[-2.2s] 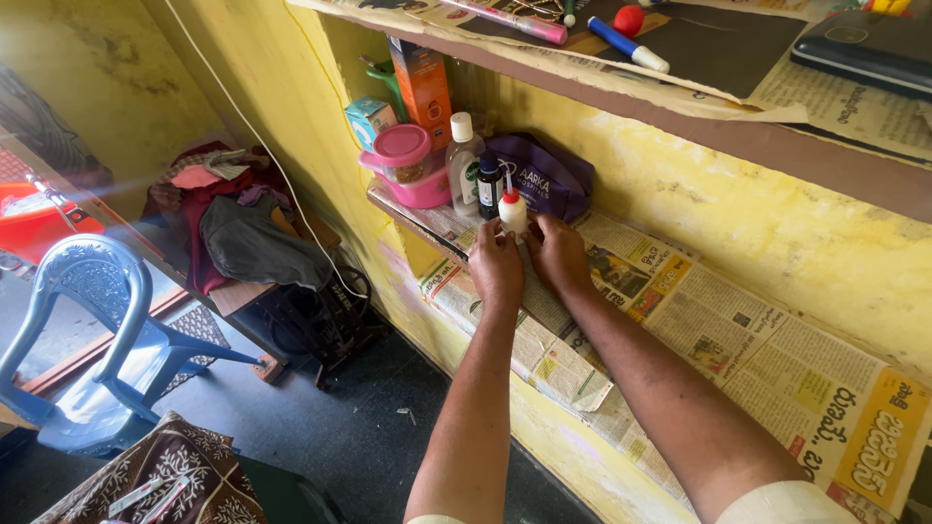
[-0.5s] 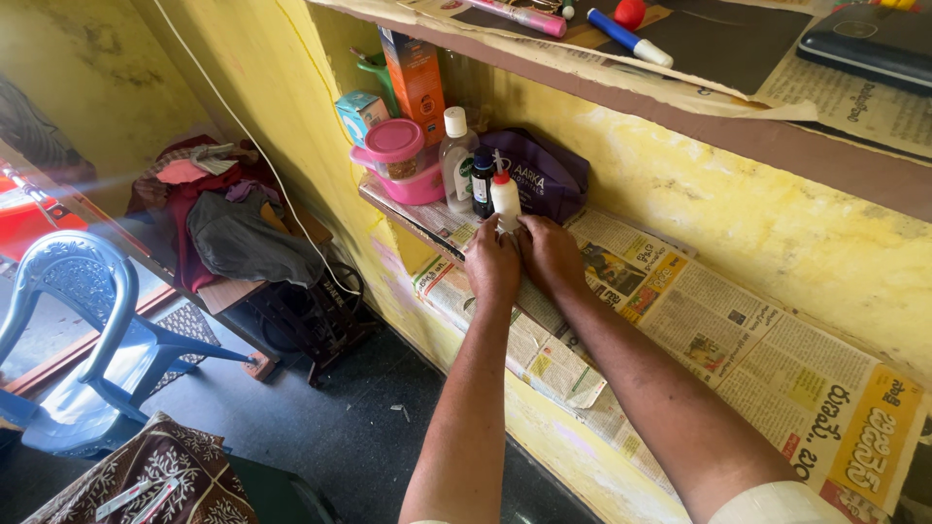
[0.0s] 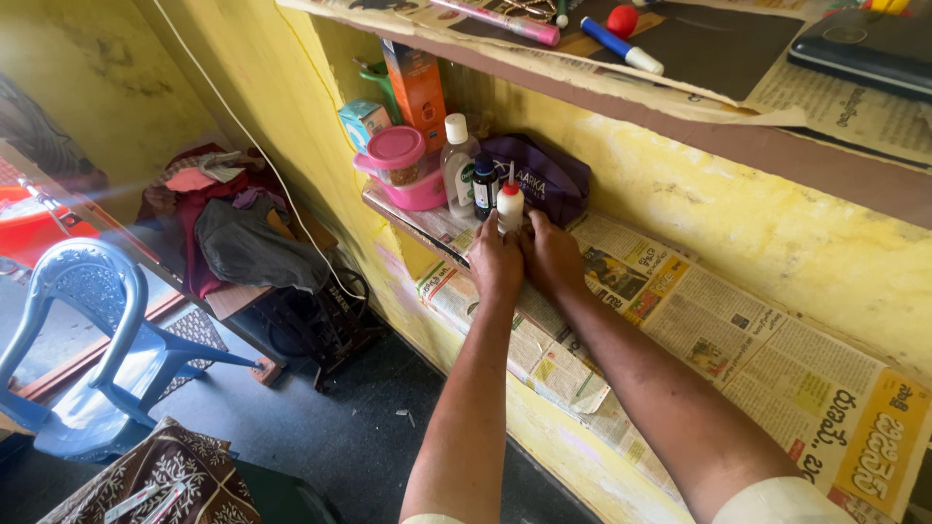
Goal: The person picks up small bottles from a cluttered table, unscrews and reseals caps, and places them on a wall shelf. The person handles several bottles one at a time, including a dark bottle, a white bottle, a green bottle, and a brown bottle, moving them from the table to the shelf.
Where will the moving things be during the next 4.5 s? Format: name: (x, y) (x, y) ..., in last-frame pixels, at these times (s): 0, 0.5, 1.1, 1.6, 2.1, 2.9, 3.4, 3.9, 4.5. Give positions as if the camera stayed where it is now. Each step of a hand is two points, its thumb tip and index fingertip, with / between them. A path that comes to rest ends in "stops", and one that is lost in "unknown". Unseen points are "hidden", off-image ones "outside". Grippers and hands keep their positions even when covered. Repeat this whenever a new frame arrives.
left hand: (508, 234)/(493, 208) (508, 235)/(491, 210) (502, 238)/(492, 214) (467, 278)/(456, 256) (383, 349)/(365, 331) (242, 483)/(203, 477) outside outside outside
right hand: (521, 232)/(530, 212) (518, 232)/(524, 215) (519, 232)/(522, 233) (472, 275)/(469, 265) (388, 343)/(382, 324) (247, 475)/(236, 437) outside outside outside

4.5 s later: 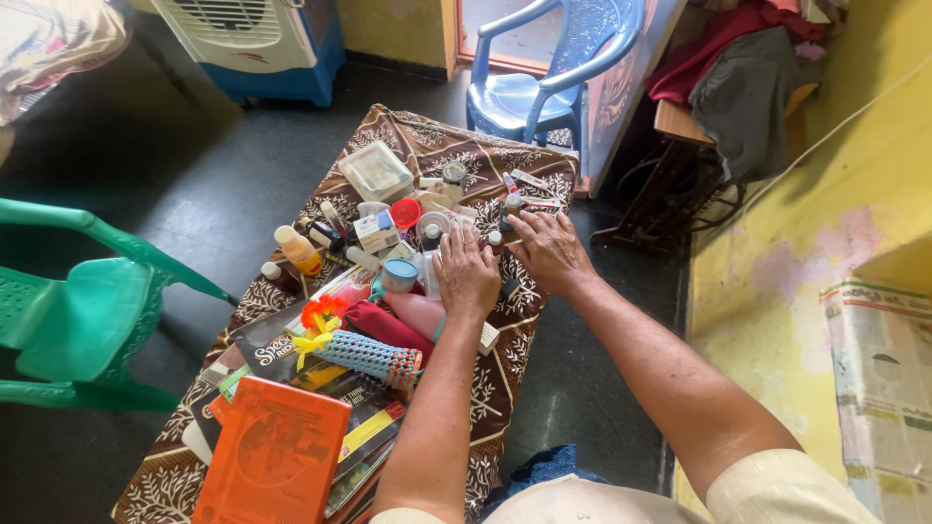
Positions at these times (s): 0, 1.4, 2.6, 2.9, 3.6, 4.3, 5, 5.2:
small green-labelled bottle: (511, 213) (511, 213) (519, 211) (519, 213) (519, 209) (519, 190) (516, 191) (509, 195)
small translucent bottle cap: (514, 201) (514, 201) (519, 204) (518, 207) (520, 203) (525, 176) hidden hidden
left hand: (488, 248)/(462, 224) (481, 227)/(462, 209) (514, 223)/(507, 201) (513, 222)/(507, 205) (511, 223)/(506, 198) (527, 201)/(513, 180) stops
right hand: (510, 248)/(512, 216) (506, 233)/(504, 208) (519, 217)/(524, 191) (519, 213)/(522, 199) (522, 210)/(528, 199) (522, 183)/(531, 166) (517, 168)/(517, 155) (511, 167)/(511, 157)

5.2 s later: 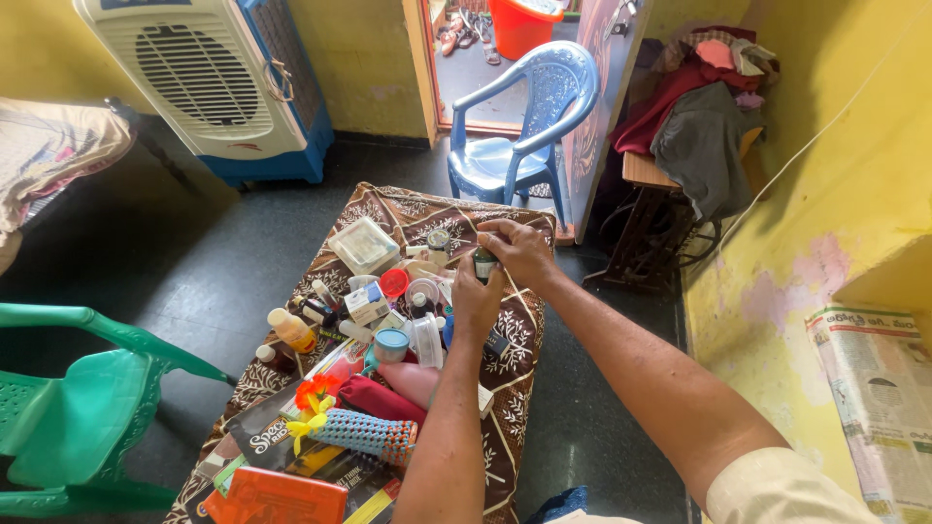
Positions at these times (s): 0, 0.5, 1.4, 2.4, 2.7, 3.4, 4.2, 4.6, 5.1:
small green-labelled bottle: (484, 263) (467, 264) (467, 279) (487, 274) (490, 278) (493, 271) (477, 279) (489, 278) (493, 282)
small translucent bottle cap: hidden hidden (494, 232) hidden hidden hidden hidden (525, 256) (504, 256)
left hand: (498, 266)/(482, 253) (482, 264)/(462, 254) (482, 284)/(458, 265) (481, 270)/(482, 263) (465, 257)/(475, 261) (503, 272)/(505, 272) (489, 283)/(476, 271) (501, 286)/(479, 272) (505, 294)/(485, 270)
right hand: (482, 239)/(481, 228) (464, 236)/(461, 228) (499, 214)/(494, 234) (488, 303)/(495, 291) (486, 310)/(501, 287) (495, 303)/(502, 301) (527, 254)/(513, 252) (531, 233)/(510, 247) (518, 240)/(504, 237)

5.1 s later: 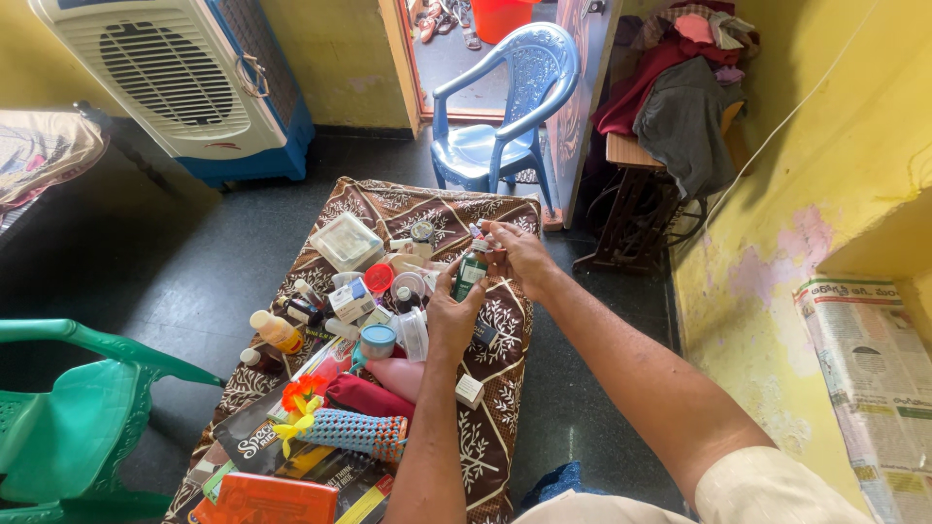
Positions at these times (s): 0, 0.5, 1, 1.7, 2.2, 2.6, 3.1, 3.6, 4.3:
small green-labelled bottle: (470, 271) (471, 274) (469, 275) (466, 275) (463, 277) (452, 271) (457, 263) stops
small translucent bottle cap: (482, 245) (481, 248) (478, 247) (475, 247) (472, 250) (450, 248) (448, 236) (447, 231) (452, 230)
left hand: (484, 282)/(463, 259) (484, 286)/(465, 261) (482, 285)/(461, 261) (479, 286)/(457, 261) (476, 286)/(455, 263) (458, 279)/(448, 263) (449, 264)/(455, 254) (449, 262)/(447, 246) (448, 262)/(448, 246)
right hand: (495, 227)/(481, 225) (479, 235)/(470, 231) (482, 240)/(468, 232) (487, 252)/(469, 234) (482, 260)/(464, 236) (470, 290)/(471, 262) (459, 295)/(468, 261) (455, 287)/(462, 258) (473, 275)/(470, 257)

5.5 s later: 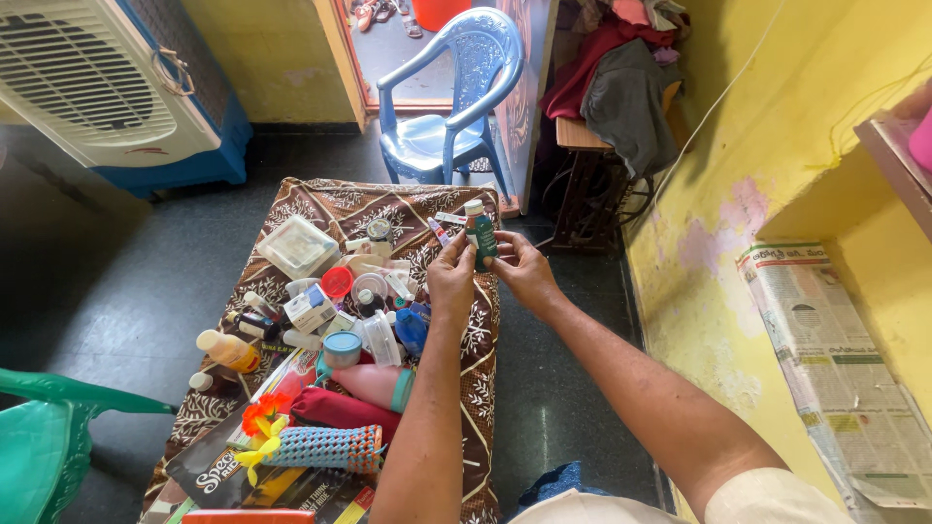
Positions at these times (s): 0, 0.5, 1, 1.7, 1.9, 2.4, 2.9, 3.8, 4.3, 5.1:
small green-labelled bottle: (481, 236) (525, 221) (587, 200) (682, 174) (718, 166) (829, 172) outside outside outside outside
small translucent bottle cap: (473, 208) (522, 191) (588, 169) (691, 145) (729, 137) (852, 138) outside outside outside outside
left hand: (472, 246)/(469, 227) (509, 232)/(506, 214) (562, 214)/(554, 196) (645, 194)/(635, 175) (678, 186)/(670, 164) (775, 192)/(772, 168) (929, 215)/(924, 184) outside outside outside
right hand: (485, 260)/(492, 237) (521, 246)/(528, 224) (574, 227)/(578, 206) (657, 208)/(665, 186) (687, 201)/(700, 180) (783, 207)/(805, 185) (930, 234)/outside outside outside outside

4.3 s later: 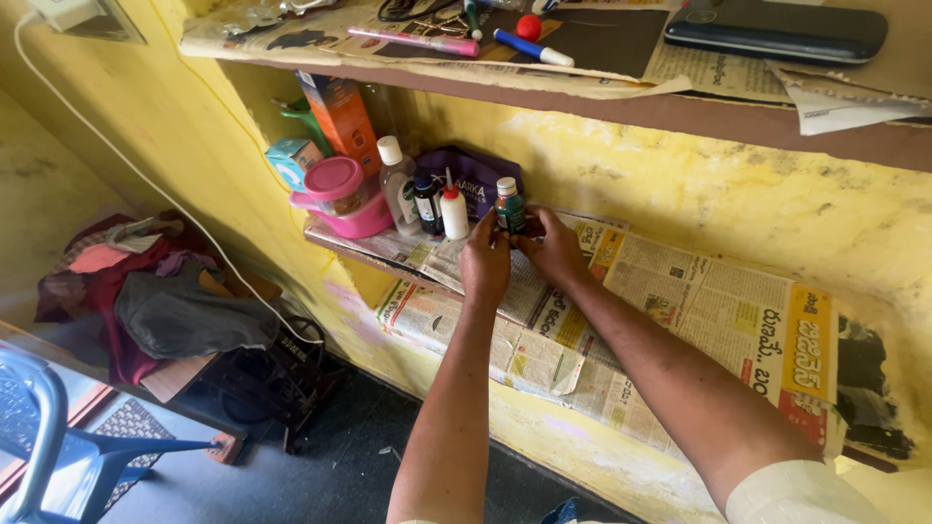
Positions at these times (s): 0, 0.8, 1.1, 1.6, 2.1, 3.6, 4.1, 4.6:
small green-labelled bottle: (510, 210) (535, 195) (534, 191) (536, 186) (544, 178) (523, 207) hidden hidden
small translucent bottle cap: (507, 186) (535, 172) (533, 168) (536, 165) (546, 159) (531, 182) hidden hidden
left hand: (502, 237)/(490, 210) (528, 225)/(515, 191) (528, 230)/(513, 193) (531, 226)/(518, 194) (534, 225)/(528, 193) (429, 307)/(418, 279) (320, 402)/(299, 379) outside/(206, 523)
right hand: (513, 239)/(525, 211) (537, 222)/(548, 196) (534, 218)/(546, 191) (539, 212)/(548, 189) (542, 205)/(555, 185) (427, 273)/(427, 267) (307, 372)/(304, 350) outside/(190, 497)

